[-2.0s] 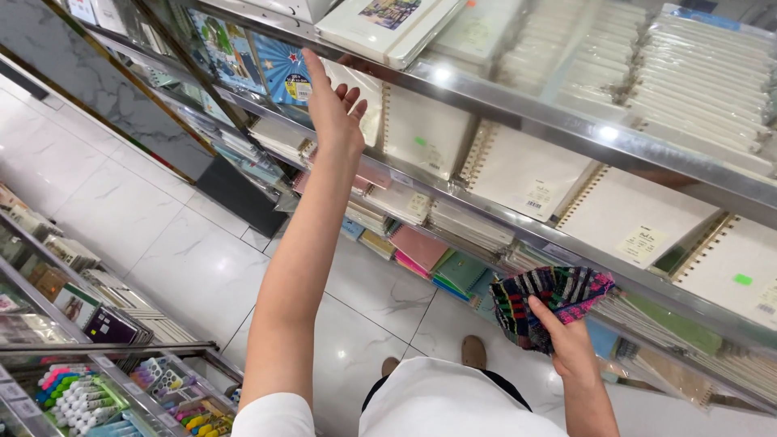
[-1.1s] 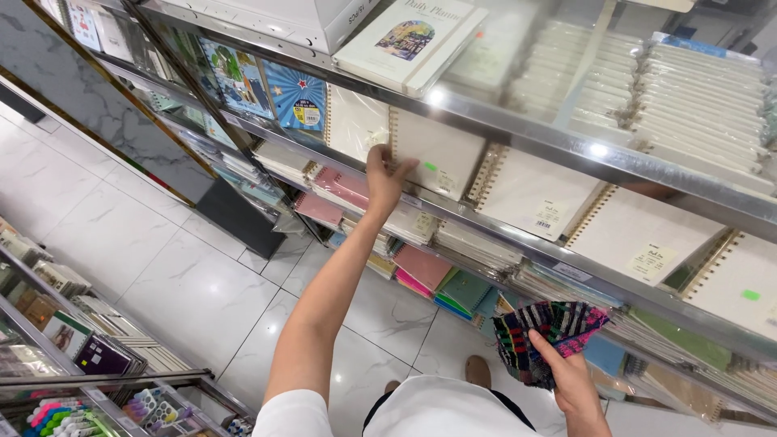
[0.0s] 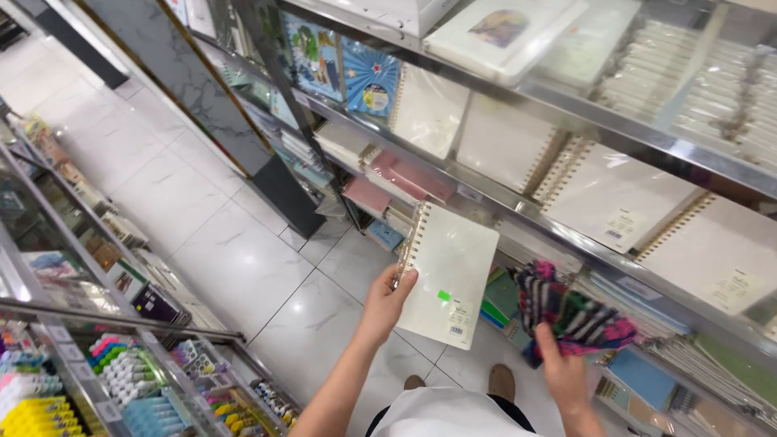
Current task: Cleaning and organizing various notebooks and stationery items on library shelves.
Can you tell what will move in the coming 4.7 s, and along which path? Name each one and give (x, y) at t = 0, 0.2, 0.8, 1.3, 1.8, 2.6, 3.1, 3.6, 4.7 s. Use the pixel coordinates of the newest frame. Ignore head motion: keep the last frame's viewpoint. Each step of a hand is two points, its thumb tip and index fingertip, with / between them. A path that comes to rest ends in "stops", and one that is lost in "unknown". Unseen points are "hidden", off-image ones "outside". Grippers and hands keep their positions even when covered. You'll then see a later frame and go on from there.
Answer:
multicolored striped cloth: (568, 316) (432, 313) (371, 330) (412, 251) (443, 304) (499, 294) (571, 201) (577, 231) (449, 215)
white spiral notebook with green sticker: (448, 274) (442, 281) (339, 309) (406, 322) (394, 325) (439, 281) (508, 168) (508, 165) (516, 167)
left hand: (416, 275)/(420, 269) (391, 298)/(403, 296) (321, 336)/(329, 327) (358, 346)/(361, 333) (352, 349)/(354, 341) (400, 293)/(384, 279) (465, 162)/(452, 143) (480, 145)/(458, 133) (423, 121)/(392, 100)
right hand: (541, 327)/(537, 313) (421, 355)/(401, 319) (369, 376)/(345, 340) (443, 264)/(401, 264) (441, 281)/(416, 279) (471, 301)/(470, 292) (552, 197)/(561, 190) (561, 233)/(573, 225) (440, 216)/(452, 201)

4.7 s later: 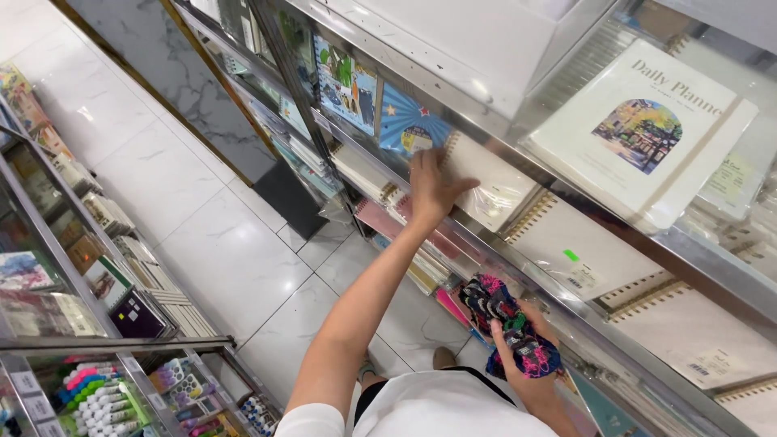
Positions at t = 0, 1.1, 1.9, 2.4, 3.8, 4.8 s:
multicolored striped cloth: (507, 324) (523, 282) (332, 225) (371, 271) (443, 311) (452, 315)
white spiral notebook with pale yellow label: (489, 182) (365, 214) (289, 270) (274, 246) (435, 178) (475, 184)
left hand: (477, 183)/(441, 151) (341, 231)/(343, 195) (305, 296)/(303, 261) (274, 272)/(276, 243) (407, 182)/(406, 157) (487, 218)/(433, 145)
right hand: (496, 324)/(511, 304) (512, 285)/(527, 274) (308, 262)/(312, 211) (361, 271)/(371, 256) (478, 308)/(465, 299) (482, 309)/(463, 299)

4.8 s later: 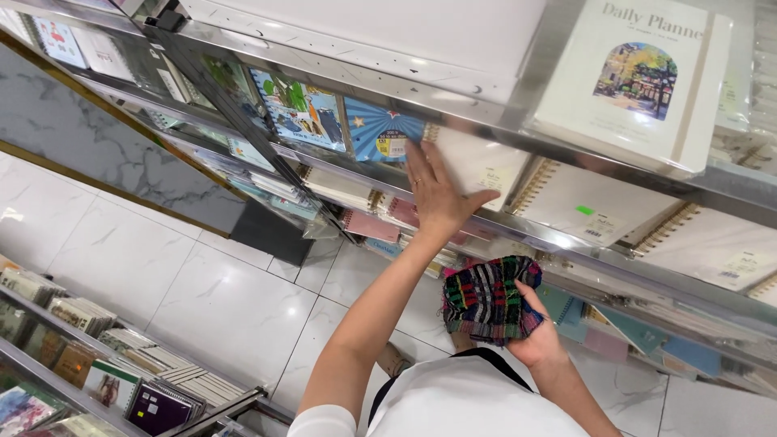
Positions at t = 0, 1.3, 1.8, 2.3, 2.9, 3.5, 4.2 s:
multicolored striped cloth: (490, 300) (461, 297) (433, 297) (356, 316) (294, 357) (201, 332) (170, 306)
left hand: (496, 195)/(421, 141) (503, 202)/(476, 137) (410, 236)/(374, 199) (328, 418)/(306, 417) outside/(309, 436) (221, 423)/(212, 434) outside
right hand: (517, 284)/(495, 280) (483, 277)/(462, 277) (450, 274)/(435, 275) (358, 288)/(348, 296) (283, 331)/(280, 343) (181, 314)/(179, 326) (150, 292)/(149, 305)

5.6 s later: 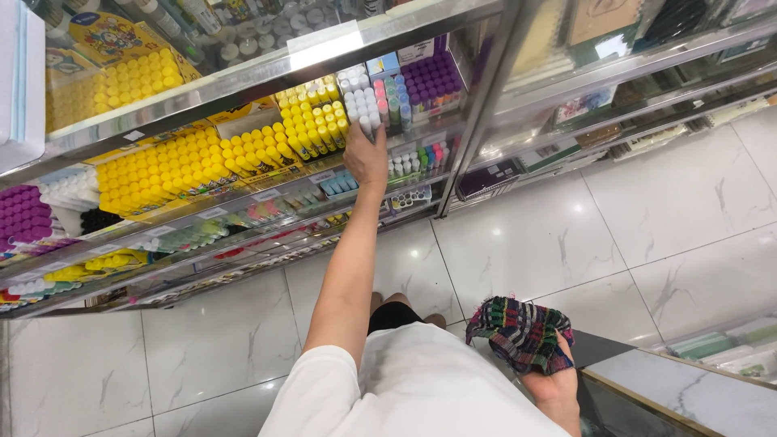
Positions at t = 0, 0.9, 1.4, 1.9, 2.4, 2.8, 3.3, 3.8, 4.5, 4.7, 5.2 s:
multicolored striped cloth: (522, 333) (585, 254) (594, 199) (640, 144) (684, 64) (707, 61) (747, 131) (693, 204) (704, 192) (731, 171) (710, 119)
yellow sketchbook with bicycle drawing: hidden (512, 45) (512, 45) (543, 35) (661, 86) (659, 99) (698, 96) (709, 131) (690, 140) (679, 125) (696, 93)
left hand: (382, 124)/(363, 125) (557, 115)/(531, 81) (502, 85)/(500, 100) (534, 58)/(527, 58) (632, 72)/(625, 71) (630, 108)/(618, 84) (673, 85)/(667, 79) (683, 109)/(676, 118) (661, 120)/(653, 128) (656, 110)/(648, 116) (665, 88)/(658, 96)
right hand: (553, 329)/(541, 321) (620, 254)/(609, 242) (626, 196)/(611, 187) (676, 138)/(655, 131) (646, 96)/(668, 37) (667, 103)/(696, 38) (746, 122)/(729, 117) (684, 203)/(669, 196) (700, 191)/(678, 185) (730, 166)/(703, 159) (674, 157)/(694, 98)

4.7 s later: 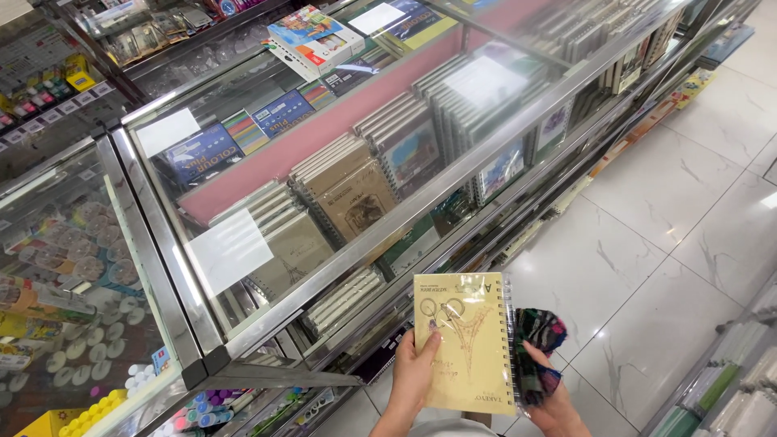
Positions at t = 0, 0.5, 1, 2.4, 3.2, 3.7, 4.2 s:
multicolored striped cloth: (537, 352) (472, 352) (516, 312) (499, 355) (555, 351) (509, 303) (493, 332)
yellow sketchbook with bicycle drawing: (463, 342) (452, 325) (453, 344) (296, 284) stops
brown kraft spiral sketchbook: (359, 204) (359, 204) (359, 204) (359, 204) (415, 248) (491, 339) (472, 322)
left hand: (437, 335)/(439, 333) (425, 329)/(429, 329) (442, 350)/(422, 341) (389, 264)/(356, 251) (401, 264)/(401, 259) (458, 327)/(467, 318) (448, 324)/(457, 316)
right hand: (532, 350)/(513, 341) (462, 393)/(445, 344) (506, 320)/(512, 283) (495, 344)/(492, 341) (549, 344)/(546, 337) (492, 335)/(493, 282) (479, 368)/(477, 318)

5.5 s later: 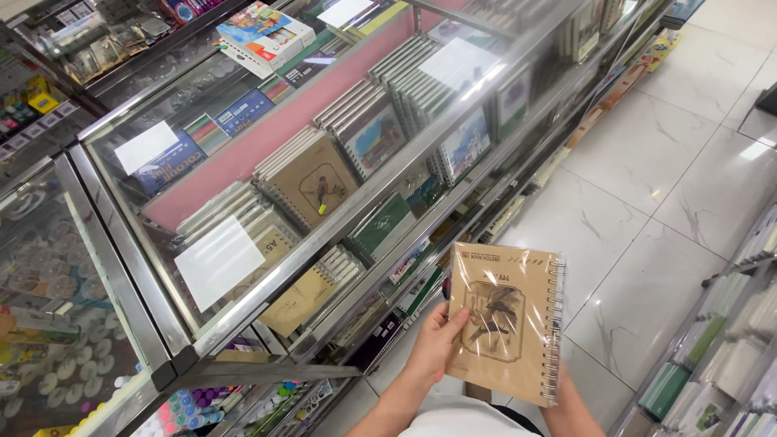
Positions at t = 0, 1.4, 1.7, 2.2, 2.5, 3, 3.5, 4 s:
multicolored striped cloth: hidden (544, 297) (565, 299) (560, 305) (572, 305) (585, 265) (583, 175) (597, 183)
brown kraft spiral sketchbook: (504, 320) (326, 202) stops
green and white notebook with blue watercolor picture: (465, 140) (465, 140) (465, 140) (465, 140) (462, 136) (460, 153) (575, 168) (588, 149)
left hand: (464, 310)/(471, 307) (332, 221)/(315, 241) (356, 227)/(320, 251) (457, 164)/(439, 166) (452, 160)/(438, 169) (451, 169)/(443, 168) (543, 187)/(537, 181) (549, 162)/(555, 169)
right hand: (529, 318)/(512, 304) (562, 282)/(545, 279) (577, 281)/(562, 280) (576, 292)/(558, 292) (585, 290)/(566, 289) (595, 255)/(579, 254) (553, 202)/(564, 153) (582, 214)/(581, 162)

